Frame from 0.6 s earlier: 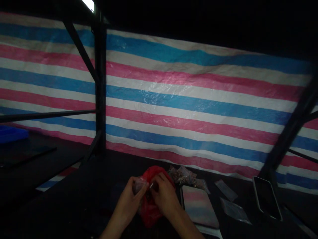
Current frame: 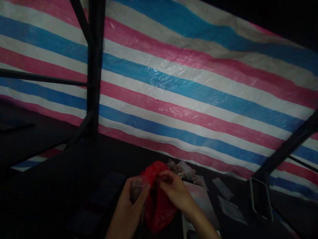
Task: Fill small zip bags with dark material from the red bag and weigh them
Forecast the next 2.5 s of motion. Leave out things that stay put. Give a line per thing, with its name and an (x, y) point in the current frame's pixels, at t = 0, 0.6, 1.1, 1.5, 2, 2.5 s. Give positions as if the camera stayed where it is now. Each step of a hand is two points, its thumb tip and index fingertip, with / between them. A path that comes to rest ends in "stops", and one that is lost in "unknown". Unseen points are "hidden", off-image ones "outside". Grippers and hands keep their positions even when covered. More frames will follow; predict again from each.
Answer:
small clear zip bag: (138, 190) (155, 184) (143, 186) (138, 184) (145, 187) (138, 190)
red plastic bag: (158, 197) (158, 197) (158, 197) (154, 189) (159, 196) (156, 192)
left hand: (149, 181)/(145, 180) (156, 189)/(155, 177) (148, 181)/(146, 176) (143, 180)/(138, 173) (147, 189)/(150, 181) (134, 193)/(142, 190)
right hand: (157, 183)/(156, 178) (160, 184)/(156, 175) (167, 191)/(159, 189) (160, 186)/(154, 181) (162, 224)/(167, 219) (175, 199)/(173, 209)

